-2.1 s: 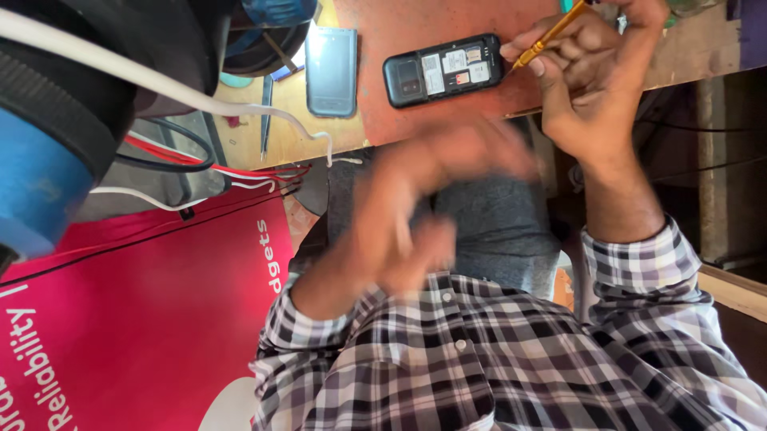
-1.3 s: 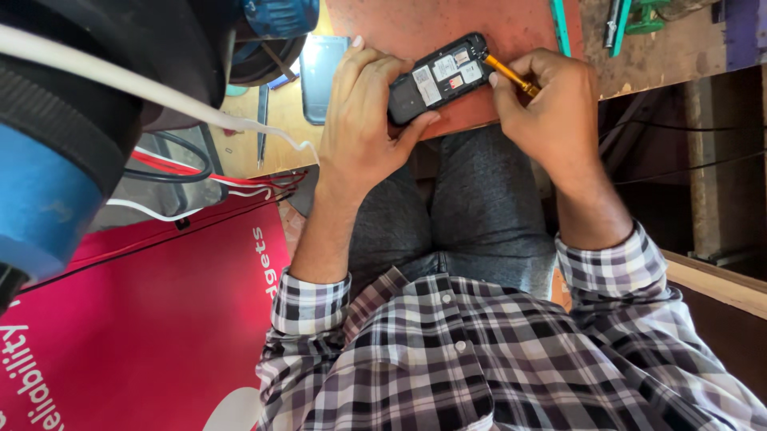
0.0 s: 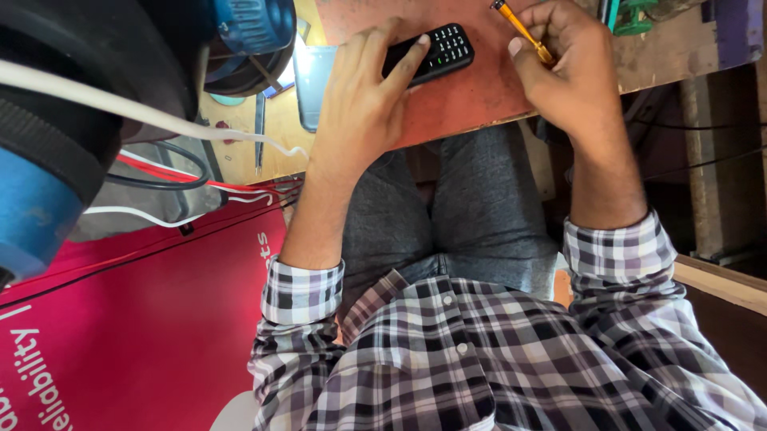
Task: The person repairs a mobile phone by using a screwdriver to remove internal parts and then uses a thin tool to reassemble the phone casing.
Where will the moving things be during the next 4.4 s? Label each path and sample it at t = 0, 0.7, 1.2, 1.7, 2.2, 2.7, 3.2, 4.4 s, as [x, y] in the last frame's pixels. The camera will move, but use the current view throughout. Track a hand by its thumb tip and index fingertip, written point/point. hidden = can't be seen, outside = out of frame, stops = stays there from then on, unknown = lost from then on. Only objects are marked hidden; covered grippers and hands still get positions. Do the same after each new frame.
orange precision screwdriver: [526, 34] [510, 59] [497, 77] [489, 98] [509, 72] [518, 37] outside [479, 1]
left hand: [396, 82]/[421, 34] [408, 59]/[408, 23] [443, 79]/[421, 28] [441, 80]/[420, 27] [442, 79]/[418, 24] [432, 91]/[430, 37] [426, 92]/[426, 37] [432, 96]/[425, 39]
right hand: [520, 42]/[520, 33] [504, 56]/[501, 39] [499, 74]/[479, 54] [482, 69]/[475, 54] [506, 50]/[503, 36] outside/[528, 18] [502, 7]/outside [467, 22]/outside

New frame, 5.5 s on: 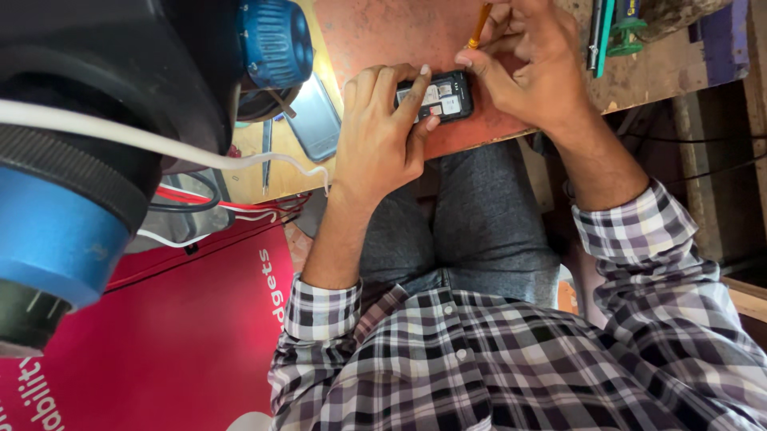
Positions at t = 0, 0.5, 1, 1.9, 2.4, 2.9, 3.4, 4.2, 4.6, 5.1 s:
orange precision screwdriver: [479, 28] [475, 32] [469, 44] [466, 46] [478, 21] [475, 40] [510, 14] [476, 52] [465, 52] [490, 39]
right hand: [462, 52]/[489, 4] [459, 57]/[473, 5] [468, 58]/[474, 12] [466, 58]/[484, 6] [464, 54]/[481, 9] [473, 59]/outside [507, 27]/outside [458, 58]/[470, 50] [460, 59]/[472, 54] [479, 53]/[480, 43]

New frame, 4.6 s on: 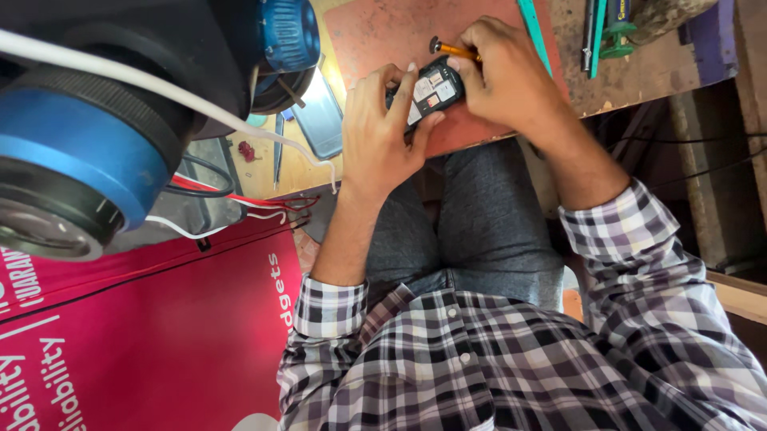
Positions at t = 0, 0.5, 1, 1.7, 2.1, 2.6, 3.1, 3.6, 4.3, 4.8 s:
black keypad mobile phone: [415, 97] [417, 98] [424, 98] [423, 96] [420, 97] [415, 101] [414, 92] [417, 97] [427, 100] [431, 105]
orange precision screwdriver: [465, 53] [489, 40] [477, 54] [471, 52] [476, 46] [460, 53] [478, 84] [554, 21] [544, 28] [522, 54]
left hand: [441, 115]/[415, 66] [441, 117]/[415, 66] [440, 117]/[423, 74] [440, 117]/[423, 74] [440, 114]/[416, 69] [439, 111]/[412, 66] [431, 104]/[401, 63] [436, 111]/[406, 68] [440, 119]/[422, 68] [415, 137]/[395, 86]
right hand: [460, 60]/[472, 55] [479, 53]/[479, 44] [464, 65]/[476, 56] [461, 63]/[470, 50] [459, 63]/[456, 44] [471, 58]/[462, 51] [482, 89]/[478, 80] [566, 42]/[566, 24] [556, 39]/[543, 20] [583, 11]/[563, 19]

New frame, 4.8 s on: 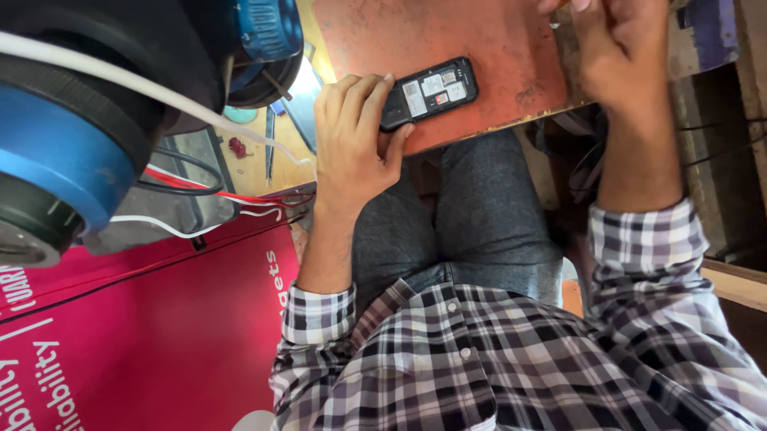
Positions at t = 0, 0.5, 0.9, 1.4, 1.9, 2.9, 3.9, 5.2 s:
black keypad mobile phone: [424, 95] [427, 94] [431, 96] [428, 98] [430, 96] [432, 94] [433, 95] [440, 51]
orange precision screwdriver: [517, 41] [491, 73] [493, 82] [460, 101] [461, 97] [464, 87] [468, 139] hidden
left hand: [408, 128]/[387, 74] [416, 131]/[392, 77] [416, 134]/[393, 79] [416, 134]/[392, 80] [418, 132]/[391, 81] [420, 130]/[392, 78] [421, 131]/[395, 78] [373, 217]/[381, 205]
right hand: outside/[558, 4] [477, 89]/[525, 55] [477, 98]/[522, 70] [459, 114]/[487, 90] [454, 112]/[465, 77] [458, 105]/[472, 61] [459, 116]/[455, 79] [593, 144]/[592, 142]

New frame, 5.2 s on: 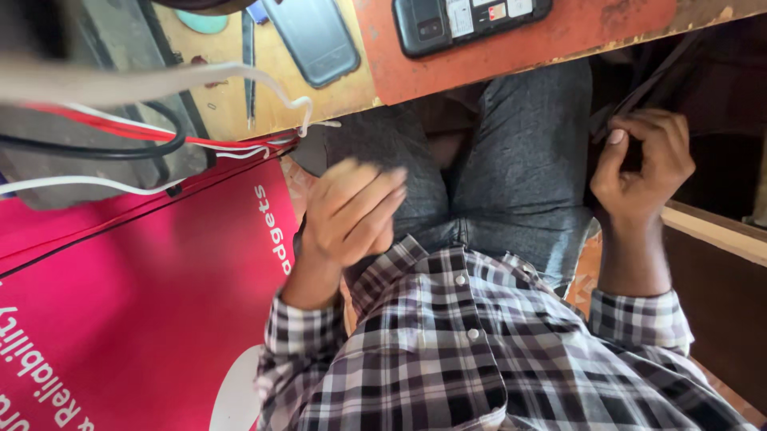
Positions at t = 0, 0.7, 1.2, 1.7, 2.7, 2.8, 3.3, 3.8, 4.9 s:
black keypad mobile phone: [472, 16] [472, 16] [472, 16] [472, 16] [472, 16] [472, 16] [472, 16] [472, 16] [443, 41]
orange precision screwdriver: hidden hidden hidden hidden hidden [608, 234] [581, 213] hidden outside
left hand: [385, 196]/[395, 183] [291, 240]/[296, 231] [317, 214]/[322, 196] [414, 64]/[410, 62] [376, 126]/[372, 123] [386, 147]/[382, 143] [311, 235]/[283, 215] [321, 304]/[324, 305] [435, 83]/[417, 21]
right hand: [619, 131]/[618, 129] [592, 199]/[583, 188] [639, 155]/[628, 142] [550, 294]/[591, 254] [534, 271]/[570, 239] [536, 252]/[581, 221] [574, 221]/[580, 222] [601, 268]/[585, 283] [539, 6]/outside

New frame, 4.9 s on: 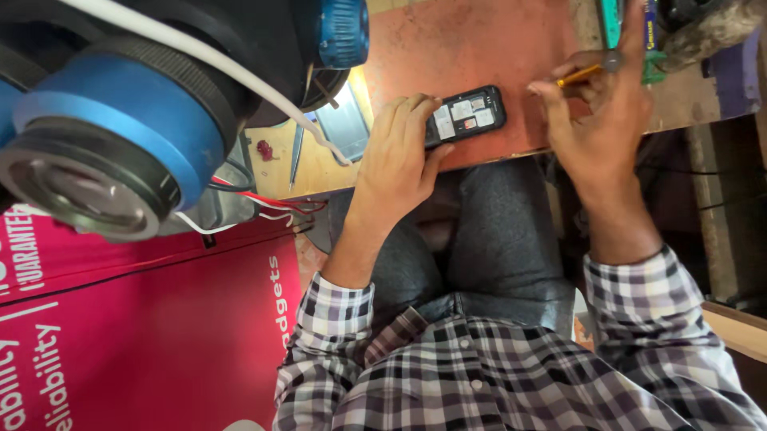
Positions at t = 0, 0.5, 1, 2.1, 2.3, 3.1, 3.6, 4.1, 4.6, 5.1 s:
black keypad mobile phone: [457, 117] [473, 135] [476, 137] [473, 137] [471, 136] [471, 133] [471, 132] [469, 134] [471, 133] [474, 123]
orange precision screwdriver: [579, 77] [543, 73] [503, 95] [502, 90] [510, 78] [506, 80] [450, 163] [440, 162] [438, 162] [414, 148]
left hand: [448, 147]/[434, 99] [460, 157]/[441, 98] [465, 159]/[445, 101] [464, 158]/[442, 102] [464, 158]/[441, 102] [462, 157]/[442, 101] [468, 157]/[454, 111] [461, 148]/[457, 123] [459, 147]/[452, 121] [445, 145]/[449, 111]
right hand: [539, 89]/[615, 37] [512, 96]/[579, 58] [496, 112]/[515, 82] [495, 104]/[518, 68] [489, 101]/[528, 57] [495, 100]/[527, 57] [480, 125]/[464, 98] [484, 123]/[486, 111] [581, 62]/[586, 59] [461, 162]/[433, 133]

